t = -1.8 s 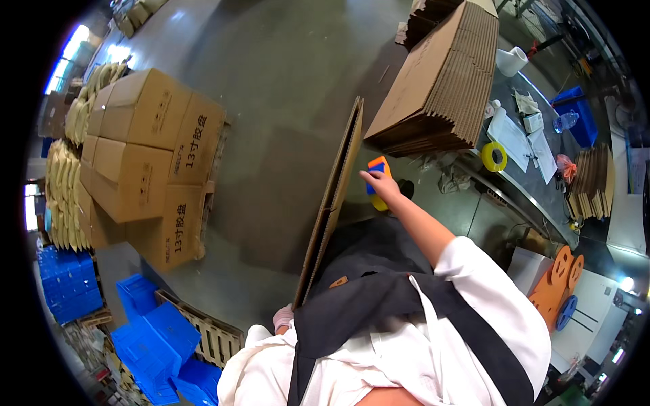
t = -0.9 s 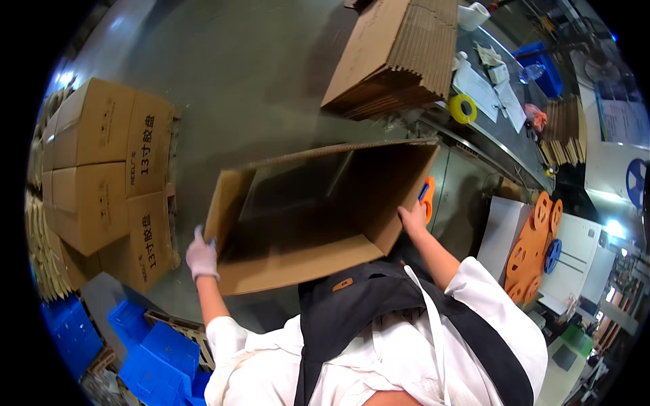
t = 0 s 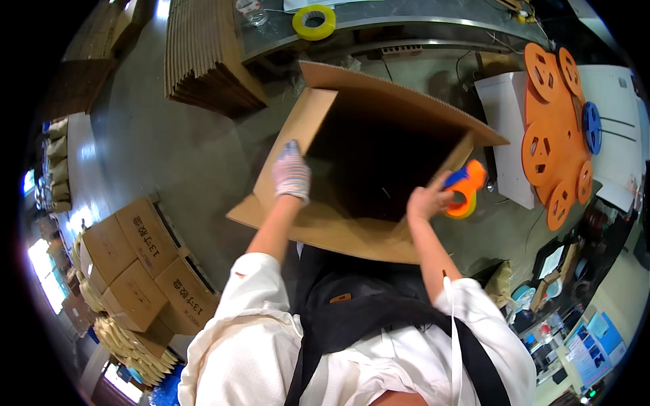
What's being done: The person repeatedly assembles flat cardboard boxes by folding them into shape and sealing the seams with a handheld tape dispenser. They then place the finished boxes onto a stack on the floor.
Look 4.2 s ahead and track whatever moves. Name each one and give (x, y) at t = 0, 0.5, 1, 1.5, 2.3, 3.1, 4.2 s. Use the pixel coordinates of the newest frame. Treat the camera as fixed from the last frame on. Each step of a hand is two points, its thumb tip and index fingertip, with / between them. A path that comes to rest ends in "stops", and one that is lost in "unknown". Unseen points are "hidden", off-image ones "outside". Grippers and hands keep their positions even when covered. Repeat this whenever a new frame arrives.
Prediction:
orange and blue tape dispenser: (464, 187) (432, 161) (498, 91) (417, 153) (371, 164) (361, 160) (468, 210)
printed brown cardboard box: (368, 167) (367, 167) (379, 147) (361, 157) (349, 156) (349, 156) (374, 169)
left hand: (296, 160)/(292, 143) (308, 167)/(306, 156) (279, 133)/(270, 127) (295, 128)/(290, 123) (332, 145)/(342, 147) (263, 125)/(267, 128) (307, 136)/(303, 117)
right hand: (426, 188)/(450, 173) (427, 185)/(415, 172) (503, 116)/(515, 89) (410, 172)/(425, 151) (381, 158)/(386, 164) (365, 166)/(377, 159) (472, 216)/(480, 208)

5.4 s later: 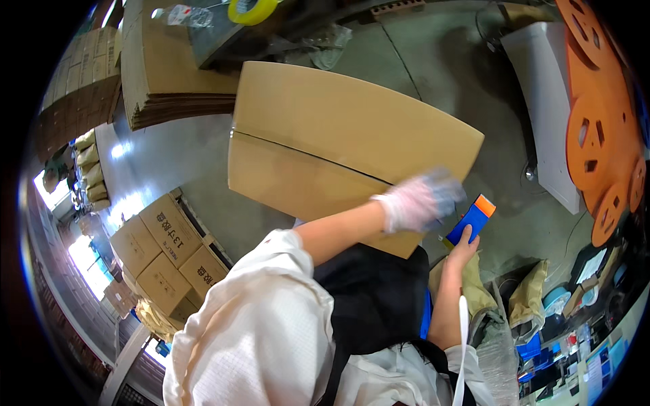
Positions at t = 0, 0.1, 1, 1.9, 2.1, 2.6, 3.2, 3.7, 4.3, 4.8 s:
orange and blue tape dispenser: (472, 218) (468, 209) hidden (304, 160) (222, 183) (157, 140) (128, 118) (134, 129) (115, 106) (111, 107)
printed brown cardboard box: (350, 152) (349, 155) (562, 72) (340, 82) stops
printed brown cardboard box: hidden hidden hidden (116, 88) (129, 73) (119, 67) (116, 134) (127, 156) (107, 147) (109, 137)
left hand: (433, 215)/(444, 203) (347, 144)/(343, 117) (202, 134)/(199, 116) (140, 119)/(146, 114) (147, 88)/(153, 84) (134, 107)/(138, 101) (123, 196)/(124, 187) (139, 214)/(137, 207) (107, 181)/(106, 180) (108, 161)/(108, 164)
right hand: (469, 224)/(465, 226) (467, 214)/(463, 218) outside (299, 166)/(311, 179) (214, 197)/(235, 201) (153, 153)/(162, 140) (120, 108)/(128, 106) (123, 119)/(135, 109) (119, 120)/(115, 104) (114, 127)/(108, 114)

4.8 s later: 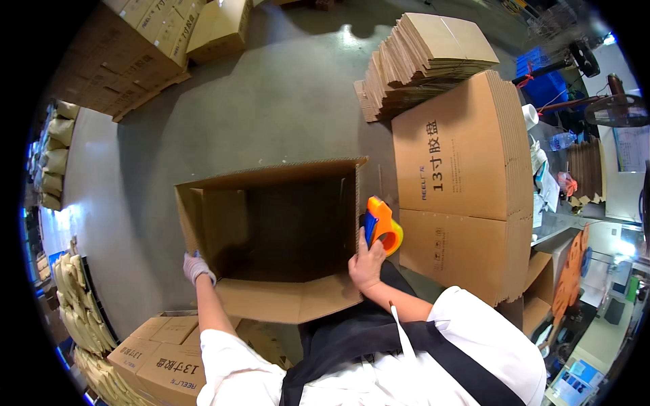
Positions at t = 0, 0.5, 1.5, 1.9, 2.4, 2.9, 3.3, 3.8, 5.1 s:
orange and blue tape dispenser: (380, 224) (327, 216) (329, 157) (326, 197) (276, 219) (280, 223) (277, 223) (276, 223) (429, 230)
printed brown cardboard box: (274, 239) (292, 239) (287, 219) (277, 224) (275, 223) (265, 226) (265, 226) (266, 224) (307, 217)
left hand: (196, 250)/(188, 252) (269, 258)/(252, 248) (232, 220)/(219, 219) (233, 217)/(223, 217) (236, 212)/(226, 212) (254, 223)/(264, 220) (202, 212)/(211, 215) (224, 204)/(222, 203) (234, 209)/(222, 197)
right hand: (357, 256)/(364, 228) (332, 238)/(324, 232) (332, 159)/(330, 136) (328, 218)/(325, 194) (281, 210)/(286, 208) (282, 216)/(292, 216) (278, 229)/(287, 218) (277, 226)/(288, 218) (432, 234)/(442, 225)

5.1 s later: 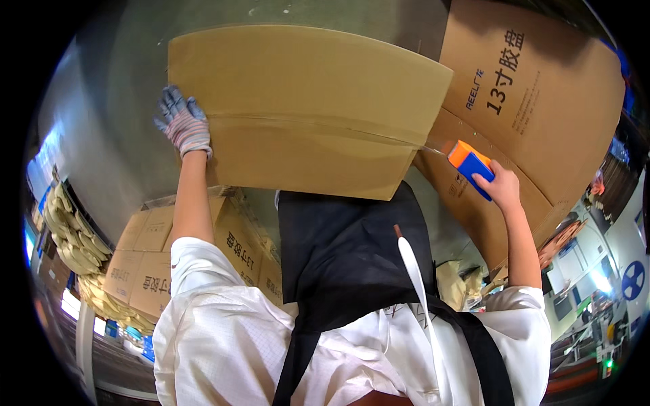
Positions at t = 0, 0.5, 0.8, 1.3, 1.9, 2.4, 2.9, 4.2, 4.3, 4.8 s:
orange and blue tape dispenser: (471, 166) (427, 141) (428, 135) (355, 113) (209, 96) (422, 223) (417, 255) (315, 255) (322, 191) (352, 173)
printed brown cardboard box: (305, 114) (318, 102) (296, 112) (283, 94) (146, 111) (139, 94) stops
printed brown cardboard box: (518, 122) (518, 122) (518, 122) (518, 122) (518, 122) (518, 122) (526, 172) (223, 147) (210, 151) (242, 194)
left hand: (192, 98)/(172, 85) (415, 153)/(422, 141) (422, 135)/(420, 120) (157, 79)/(154, 82) (145, 222)/(132, 212) (439, 151)/(435, 131) (562, 178)/(566, 133) (246, 175)/(216, 134) (241, 181)/(211, 142) (254, 206)/(213, 179)
right hand: (475, 177)/(488, 169) (421, 145)/(430, 141) (423, 142)/(432, 146) (406, 123)/(403, 126) (210, 113)/(232, 99) (424, 227)/(420, 229) (418, 263)/(414, 263) (349, 284)/(361, 252) (312, 215)/(316, 189) (336, 199)/(334, 189)

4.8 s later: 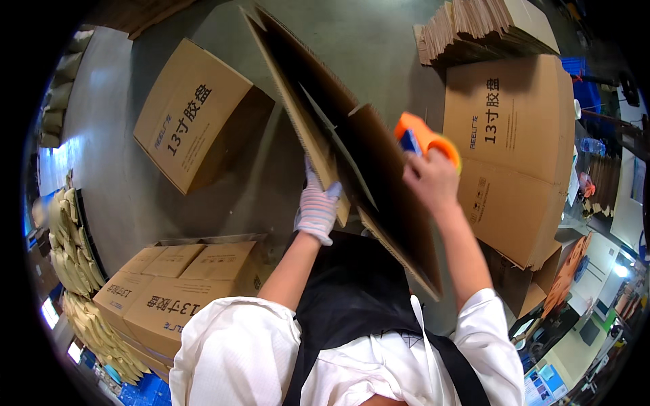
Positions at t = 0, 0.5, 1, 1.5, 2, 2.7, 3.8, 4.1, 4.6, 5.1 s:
orange and blue tape dispenser: (422, 142) (515, 174) (404, 216) (437, 327) (476, 299) (419, 220) (454, 223) (428, 195) stops
printed brown cardboard box: (345, 152) (359, 160) (381, 187) (399, 166) (414, 189) (411, 186) (407, 179) (408, 175) (408, 170) (403, 172)
left hand: (336, 186)/(305, 156) (353, 271)/(330, 254) (356, 292)/(332, 270) (361, 39)/(369, 0) (358, 113)/(331, 111) (374, 159)/(368, 149) (396, 112)/(393, 99) (398, 108)/(395, 92) (419, 167)/(417, 170) (373, 107)/(366, 104)
right hand: (411, 166)/(411, 156) (520, 187)/(536, 170) (417, 225)/(417, 221) (455, 333)/(451, 318) (483, 303)/(486, 303) (409, 237)/(415, 220) (457, 236)/(463, 222) (442, 196)/(438, 199) (439, 197)/(437, 203) (430, 196)/(434, 197)

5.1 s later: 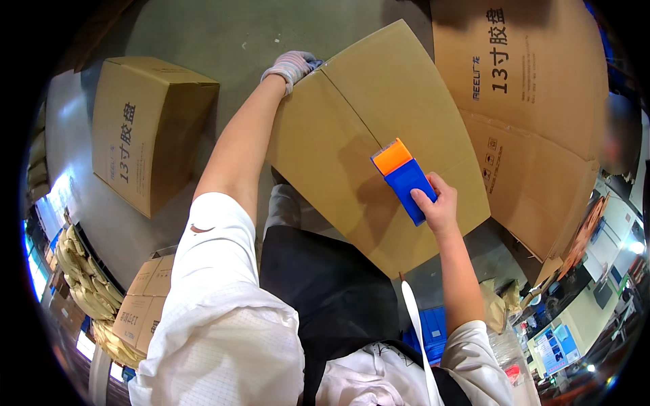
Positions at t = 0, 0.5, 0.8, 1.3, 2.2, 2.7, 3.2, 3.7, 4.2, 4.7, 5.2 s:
orange and blue tape dispenser: (404, 180) (391, 169) (424, 219) (432, 255) (455, 231) (474, 127) (137, 43) (405, 221) (416, 291) (476, 294) (511, 201)
printed brown cardboard box: (378, 144) (387, 156) (404, 171) (425, 191) (402, 133) hidden (88, 153) (72, 166) (129, 157) stops
printed brown cardboard box: (513, 122) (513, 122) (513, 122) (513, 122) (513, 122) (513, 122) (513, 122) (513, 122) (510, 122) (493, 123) (479, 53)
left hand: (318, 64)/(310, 62) (374, 125)/(392, 105) (371, 125)/(391, 103) (431, 254)/(443, 252) (357, 19)/(339, 11) unknown
right hand: (410, 189)/(419, 186) (399, 172)/(406, 174) (430, 229)/(434, 221) (431, 258)/(436, 257) (444, 222)/(436, 221) (411, 123)/(427, 110) (144, 63)/(157, 48) (423, 224)/(408, 229) (429, 293)/(418, 296) (485, 302)/(472, 298) (542, 199)/(521, 181)

